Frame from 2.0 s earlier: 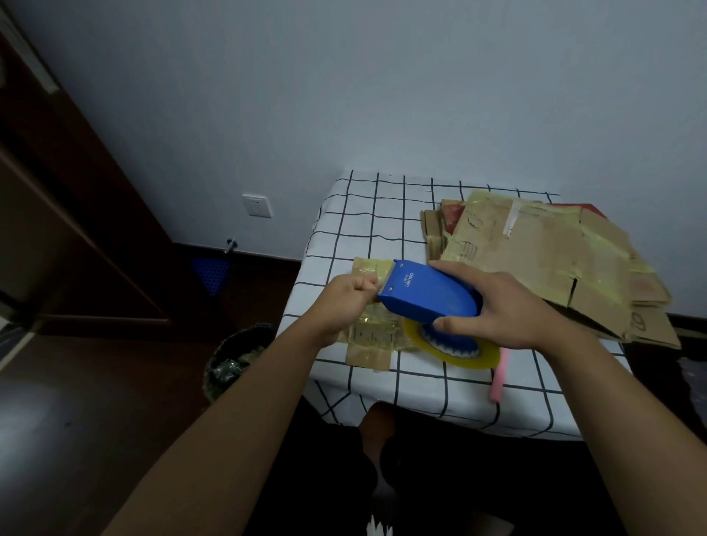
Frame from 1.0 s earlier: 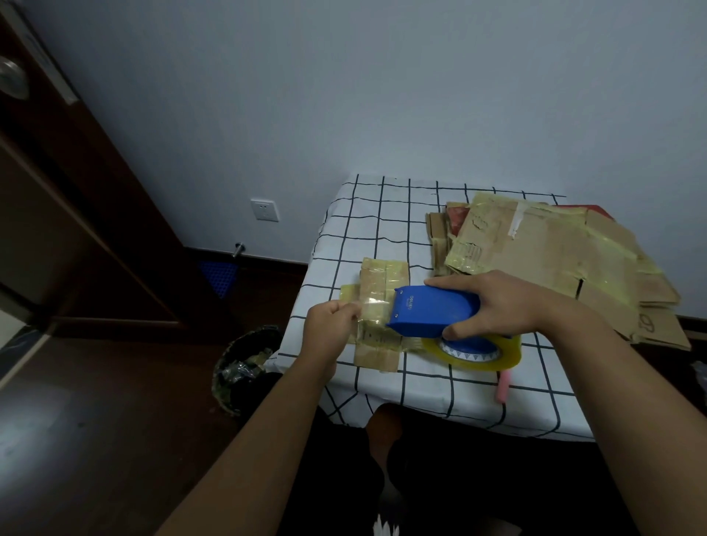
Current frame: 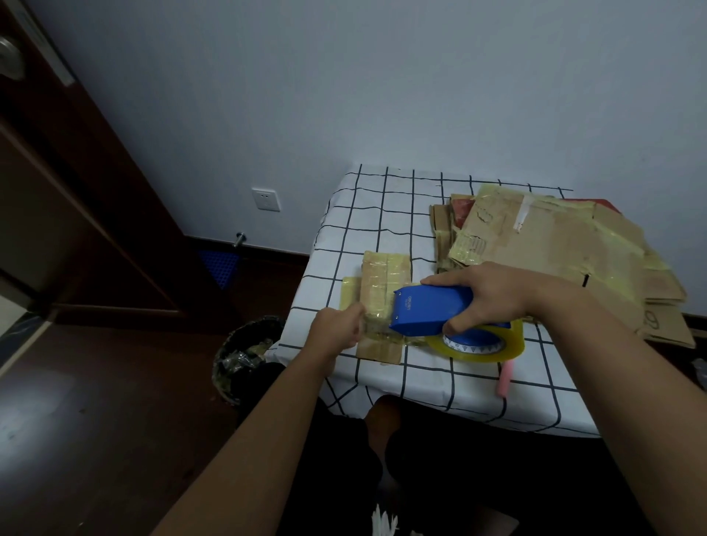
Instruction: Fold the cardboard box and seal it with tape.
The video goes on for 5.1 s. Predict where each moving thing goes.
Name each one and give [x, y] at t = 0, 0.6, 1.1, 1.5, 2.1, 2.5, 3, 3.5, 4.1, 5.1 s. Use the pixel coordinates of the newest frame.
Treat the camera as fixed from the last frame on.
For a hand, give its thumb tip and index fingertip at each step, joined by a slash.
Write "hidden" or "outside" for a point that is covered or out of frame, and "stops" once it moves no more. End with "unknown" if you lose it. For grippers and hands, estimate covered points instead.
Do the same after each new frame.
small cardboard box: [382, 301] [383, 300] [384, 293] [390, 292] [391, 292] [391, 294] [390, 297] [390, 294] [393, 288] [392, 299]
blue tape dispenser with yellow tape roll: [451, 319] [453, 321] [451, 321] [475, 325] [474, 327] [474, 319] [473, 325] [484, 328] [473, 303] [464, 306]
left hand: [362, 309]/[363, 324] [361, 310]/[364, 309] [377, 348]/[386, 303] [378, 342]/[392, 306] [390, 345]/[401, 309] [389, 343]/[402, 310] [388, 346]/[403, 310] [390, 349]/[401, 308] [409, 321]/[400, 314] [385, 315]/[389, 309]
right hand: [442, 327]/[419, 278] [441, 329]/[420, 279] [441, 328]/[422, 278] [469, 331]/[446, 278] [449, 330]/[432, 301] [447, 326]/[426, 293] [449, 333]/[426, 292] [458, 341]/[441, 299] [462, 301]/[490, 264] [457, 309]/[484, 273]

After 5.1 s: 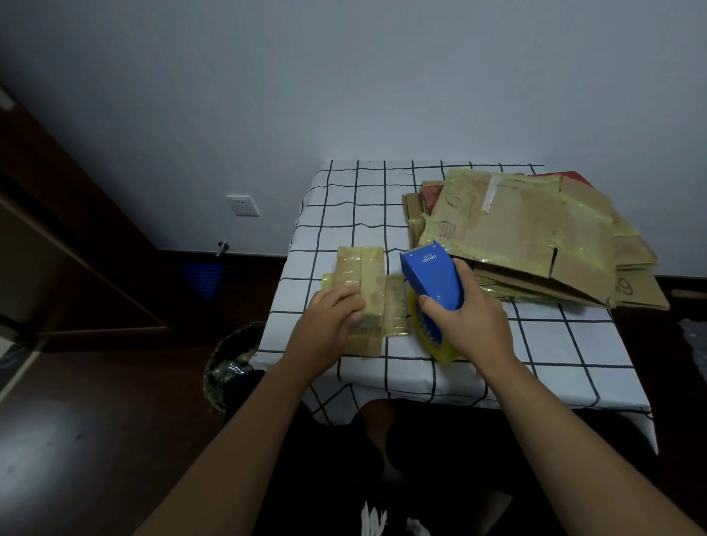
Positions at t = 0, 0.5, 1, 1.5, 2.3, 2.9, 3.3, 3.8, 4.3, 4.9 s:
small cardboard box: [360, 293] [359, 293] [361, 290] [361, 290] [358, 293] [361, 293] [363, 293] [364, 292] [365, 282] [340, 291]
blue tape dispenser with yellow tape roll: [434, 293] [434, 293] [435, 292] [434, 293] [405, 288] [408, 284] [410, 284] [411, 284] [416, 286] [436, 293]
left hand: [357, 310]/[362, 303] [362, 314]/[360, 304] [386, 316]/[361, 307] [381, 316]/[360, 307] [339, 314]/[350, 299] [335, 316]/[339, 315] [339, 312]/[339, 315] [352, 307]/[358, 303] [393, 306]/[368, 284] [327, 310]/[339, 280]
right hand: [427, 296]/[451, 257] [428, 297]/[451, 259] [428, 297]/[453, 259] [429, 299]/[452, 260] [393, 296]/[417, 255] [394, 289]/[424, 253] [395, 290]/[425, 254] [397, 290]/[426, 253] [404, 290]/[430, 259] [422, 292]/[454, 263]

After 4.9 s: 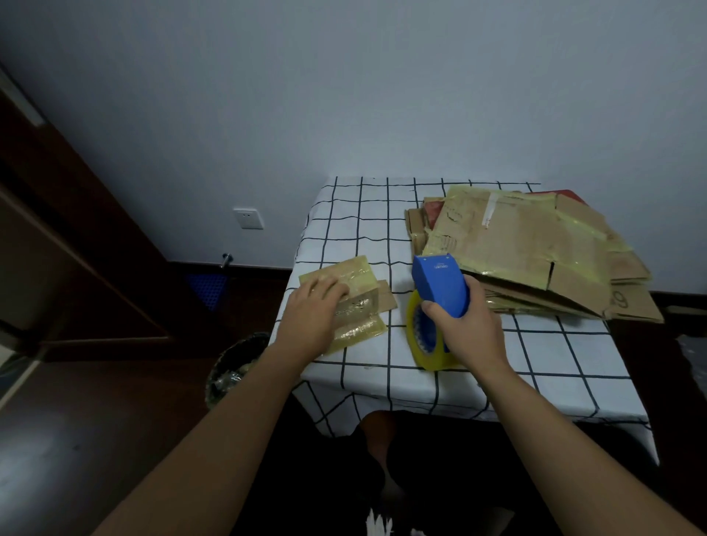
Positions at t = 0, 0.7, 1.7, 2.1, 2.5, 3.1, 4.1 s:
blue tape dispenser with yellow tape roll: [439, 303] [426, 308] [400, 293] [416, 307] [429, 309] [428, 297] [420, 308]
left hand: [333, 320]/[345, 290] [346, 299]/[341, 284] [361, 280]/[370, 284] [353, 298]/[354, 309] [334, 295]/[335, 303] [333, 304]/[334, 317] [333, 309]/[339, 324]
right hand: [426, 302]/[456, 275] [422, 314]/[440, 280] [403, 319]/[399, 269] [419, 322]/[411, 287] [432, 320]/[418, 286] [430, 307]/[414, 277] [427, 320]/[407, 290]

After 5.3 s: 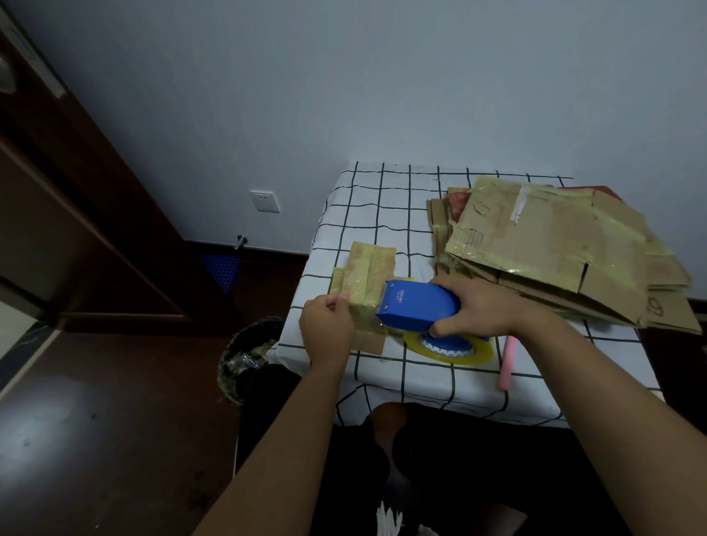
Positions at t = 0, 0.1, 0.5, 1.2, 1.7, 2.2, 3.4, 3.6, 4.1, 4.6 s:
blue tape dispenser with yellow tape roll: [433, 317] [433, 317] [434, 316] [459, 322] [471, 320] [430, 282] [435, 288] stops
left hand: [338, 293]/[343, 309] [338, 296]/[336, 306] [369, 340]/[375, 303] [371, 330]/[378, 302] [376, 324]/[379, 300] [389, 305]/[382, 312] [376, 308]/[371, 297] [377, 313]/[368, 297] [390, 316]/[370, 299] [391, 311]/[371, 301]
right hand: [430, 331]/[424, 299] [429, 331]/[424, 299] [432, 330]/[424, 299] [449, 334]/[436, 302] [448, 321]/[448, 288] [420, 291]/[442, 266] [428, 298]/[450, 280] stops

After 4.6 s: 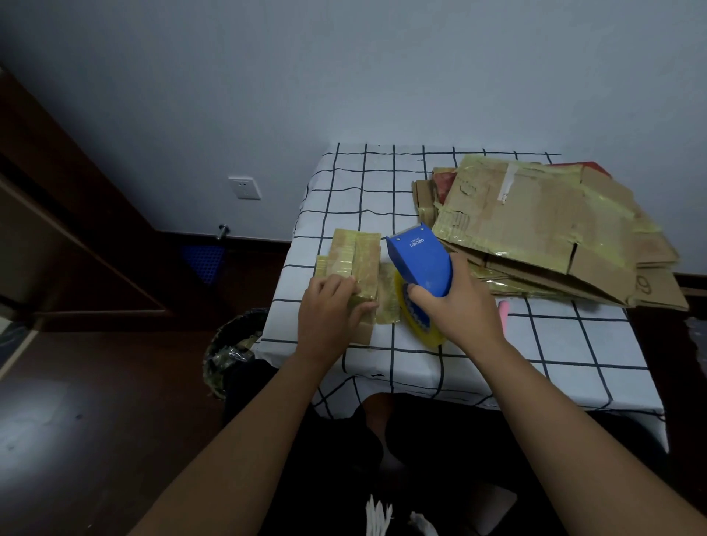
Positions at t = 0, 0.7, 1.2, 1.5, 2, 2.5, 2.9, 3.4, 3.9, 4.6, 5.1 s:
small cardboard box: [353, 276] [339, 276] [335, 276] [329, 277] [334, 275] [333, 272] [335, 272] [335, 271] [335, 272] [288, 236] [311, 227]
blue tape dispenser with yellow tape roll: [421, 277] [424, 275] [405, 253] [388, 255] [389, 257] [388, 259] [388, 258] [390, 259] [392, 260] [416, 301] [403, 320]
left hand: [375, 301]/[355, 291] [342, 297]/[337, 287] [338, 296]/[335, 284] [330, 297]/[329, 285] [321, 298]/[332, 281] [332, 299]/[329, 279] [334, 294]/[333, 292] [348, 284]/[338, 275] [353, 298]/[349, 278] [247, 245]/[247, 229] [266, 264]/[250, 247]
right hand: [414, 286]/[438, 270] [412, 285]/[436, 266] [389, 265]/[415, 251] [359, 270]/[397, 247] [372, 278]/[402, 248] [372, 280]/[403, 252] [374, 281]/[403, 254] [378, 282]/[408, 253] [373, 275]/[408, 255] [391, 323]/[400, 288] [386, 285]/[395, 265]

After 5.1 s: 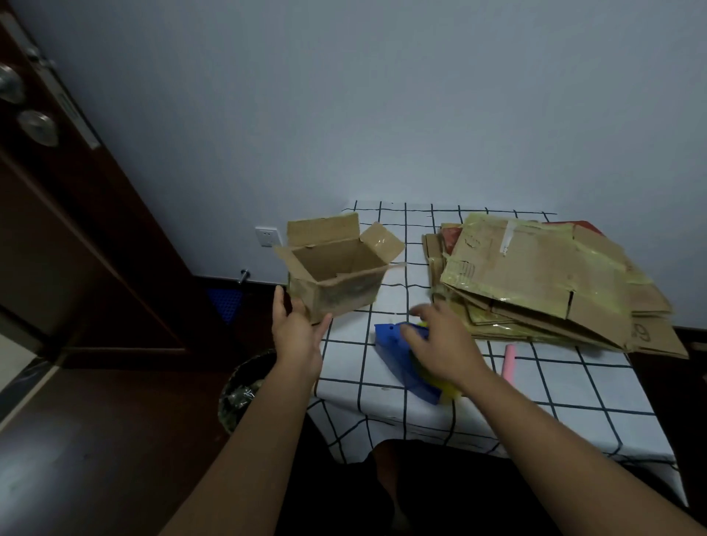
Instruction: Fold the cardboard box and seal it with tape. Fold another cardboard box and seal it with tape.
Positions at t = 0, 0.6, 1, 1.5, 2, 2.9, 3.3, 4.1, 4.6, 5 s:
small cardboard box: [337, 271] [374, 252] [359, 242] [365, 222] [351, 199] [351, 193] [351, 193] [351, 193] [351, 193] hidden
large flattened cardboard box with white label strip: [536, 272] [536, 272] [536, 272] [536, 272] [536, 272] [536, 272] [536, 272] [518, 272] [513, 268] [426, 227]
left hand: [297, 302]/[282, 287] [338, 260]/[333, 268] [348, 257]/[342, 246] [342, 229]/[358, 229] [348, 225]/[339, 207] [365, 234]/[347, 215] [413, 259]/[397, 228] [501, 275]/[482, 248] [475, 258]/[440, 235] [380, 251]/[350, 228]
right hand: [401, 323]/[409, 306] [377, 278]/[409, 249] [374, 274]/[382, 257] [365, 255]/[374, 245] [355, 228]/[358, 209] [368, 225]/[377, 212] [415, 243]/[410, 236] [596, 301]/[609, 286] [576, 280]/[639, 262] [490, 244]/[540, 214]

